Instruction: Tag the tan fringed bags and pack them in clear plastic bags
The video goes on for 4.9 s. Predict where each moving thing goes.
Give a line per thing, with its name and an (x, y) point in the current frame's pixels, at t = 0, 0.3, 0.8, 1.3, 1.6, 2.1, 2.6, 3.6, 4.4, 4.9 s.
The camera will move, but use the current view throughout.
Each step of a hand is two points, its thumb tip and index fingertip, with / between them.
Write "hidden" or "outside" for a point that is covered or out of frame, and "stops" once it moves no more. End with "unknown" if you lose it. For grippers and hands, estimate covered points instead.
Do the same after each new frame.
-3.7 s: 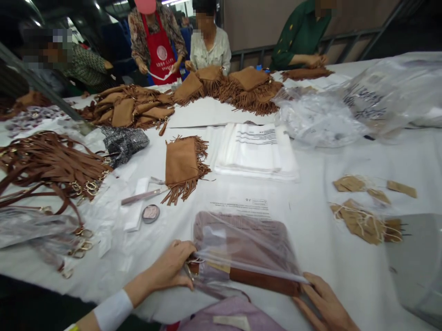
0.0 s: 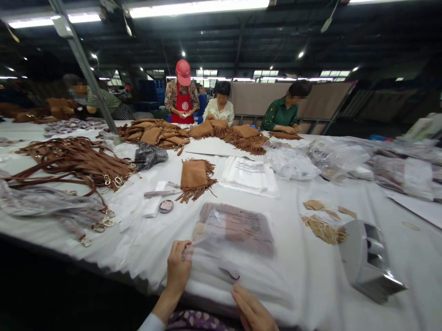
left hand: (191, 246)/(191, 243) (191, 246)/(194, 241) (180, 272)/(182, 281) (190, 267)/(189, 274) (253, 225)/(255, 216) (274, 238)/(272, 229) (276, 239)/(276, 228) (219, 282)/(224, 281) (177, 274)/(198, 257) (186, 273)/(203, 265)
right hand: (238, 308)/(226, 291) (216, 260)/(211, 240) (226, 246)/(212, 237) (235, 260)/(234, 235) (254, 285)/(262, 263) (300, 292)/(287, 275) (304, 316)/(297, 301) (229, 277)/(225, 271) (228, 274)/(224, 257) (236, 274)/(231, 274)

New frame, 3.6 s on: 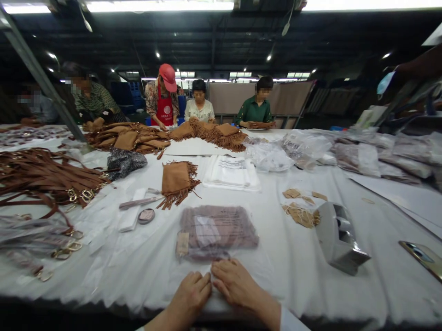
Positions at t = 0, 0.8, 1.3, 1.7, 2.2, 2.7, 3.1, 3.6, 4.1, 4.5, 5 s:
tan fringed bag with tag: (218, 231) (218, 231) (218, 231) (218, 231) (218, 231) (218, 231) (217, 240) (215, 238) (216, 242) (217, 245) (215, 248)
clear plastic bag: (219, 248) (215, 249) (214, 250) (215, 250) (218, 251) (216, 259) (215, 251) (215, 248) (213, 250) (210, 251) (210, 252)
left hand: (207, 288)/(213, 285) (161, 290)/(183, 265) (171, 286)/(189, 273) (171, 289)/(187, 279) (162, 281)/(188, 271) (166, 290)/(180, 289) (171, 250)/(171, 262) (169, 241)/(170, 246) (171, 243)/(169, 249) (222, 277)/(229, 257) (235, 283)/(242, 262)
right hand: (217, 281)/(212, 275) (215, 277)/(211, 260) (222, 276)/(218, 277) (225, 311)/(215, 282) (288, 286)/(265, 272) (270, 295)/(254, 289) (258, 255)/(254, 259) (259, 247)/(258, 258) (256, 248)/(260, 262) (257, 251)/(258, 261) (348, 257)/(341, 256)

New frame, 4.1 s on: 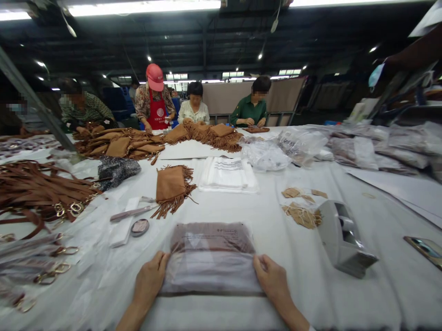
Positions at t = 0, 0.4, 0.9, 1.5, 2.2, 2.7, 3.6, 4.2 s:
tan fringed bag with tag: (211, 255) (212, 260) (210, 264) (213, 261) (203, 267) (193, 273) (194, 261) (192, 254)
clear plastic bag: (211, 260) (208, 261) (208, 263) (209, 260) (207, 265) (202, 269) (205, 261) (203, 256)
left hand: (165, 255)/(164, 261) (221, 291)/(228, 269) (235, 296)/(242, 272) (234, 291)/(241, 272) (235, 296)/(239, 268) (234, 296)/(238, 270) (234, 296)/(237, 268) (235, 294)/(237, 265)
right hand: (256, 256)/(261, 270) (257, 258)/(259, 268) (353, 260)/(346, 259) (380, 268)/(375, 273) (352, 264)/(364, 276) (349, 272)/(352, 290) (237, 253)/(236, 258) (225, 251)/(235, 264)

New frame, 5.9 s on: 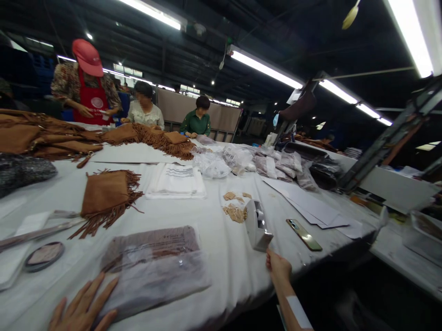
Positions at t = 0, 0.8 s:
left hand: (108, 305)/(114, 279) (113, 299)/(115, 268)
right hand: (268, 244)/(269, 254) (127, 264)/(124, 270)

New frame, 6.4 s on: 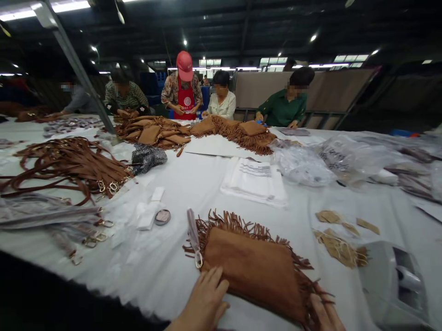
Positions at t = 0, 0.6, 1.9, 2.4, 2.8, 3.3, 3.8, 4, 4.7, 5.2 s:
tan fringed bag: (252, 268) (248, 269) (244, 249) stops
plastic-wrapped strap with clasp: (193, 234) hidden hidden hidden hidden (170, 286) (183, 284) (188, 284) (164, 288) (165, 288)
kraft paper tag with string: hidden hidden hidden (331, 241) (310, 247) (279, 254) (242, 263) (244, 262) (244, 264) (240, 261)
left hand: (225, 303)/(228, 284) (181, 269)/(189, 268) unknown
right hand: (311, 294)/(309, 280) (289, 283)/(304, 275) (315, 259)/(311, 256) (323, 218)/(328, 225) (301, 213)/(300, 219) (224, 264)/(223, 269) (208, 261)/(208, 268) (210, 248)/(210, 255) (209, 247)/(208, 253) (202, 249)/(202, 260)

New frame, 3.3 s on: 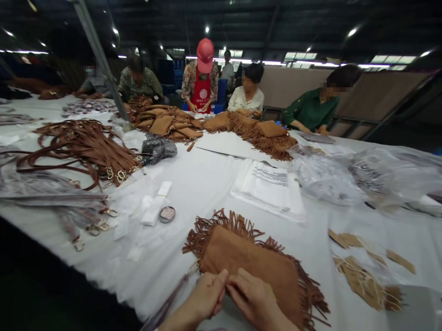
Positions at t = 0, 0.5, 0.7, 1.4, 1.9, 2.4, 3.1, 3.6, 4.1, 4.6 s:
plastic-wrapped strap with clasp: (169, 302) (183, 298) (188, 297) (162, 297) (163, 298) (160, 297) (177, 292) stops
kraft paper tag with string: (295, 282) (252, 287) (254, 285) (253, 286) (249, 284) (247, 285) hidden hidden hidden hidden
left hand: (225, 266)/(221, 299) (201, 271)/(199, 278) (193, 270)/(197, 262) (192, 244)/(195, 263) (199, 259)/(197, 262) (200, 261)/(196, 269) (200, 246)/(199, 241) (199, 247)/(197, 254) (200, 245)/(199, 251) (196, 237)/(197, 236)
right hand: (231, 285)/(229, 290) (213, 276)/(212, 284) (215, 260)/(215, 268) (214, 258)/(212, 264) (206, 260)/(206, 272) (200, 262)/(198, 271) (202, 248)/(202, 258) (203, 247)/(203, 256) (205, 245)/(205, 255) (214, 276)/(205, 262)

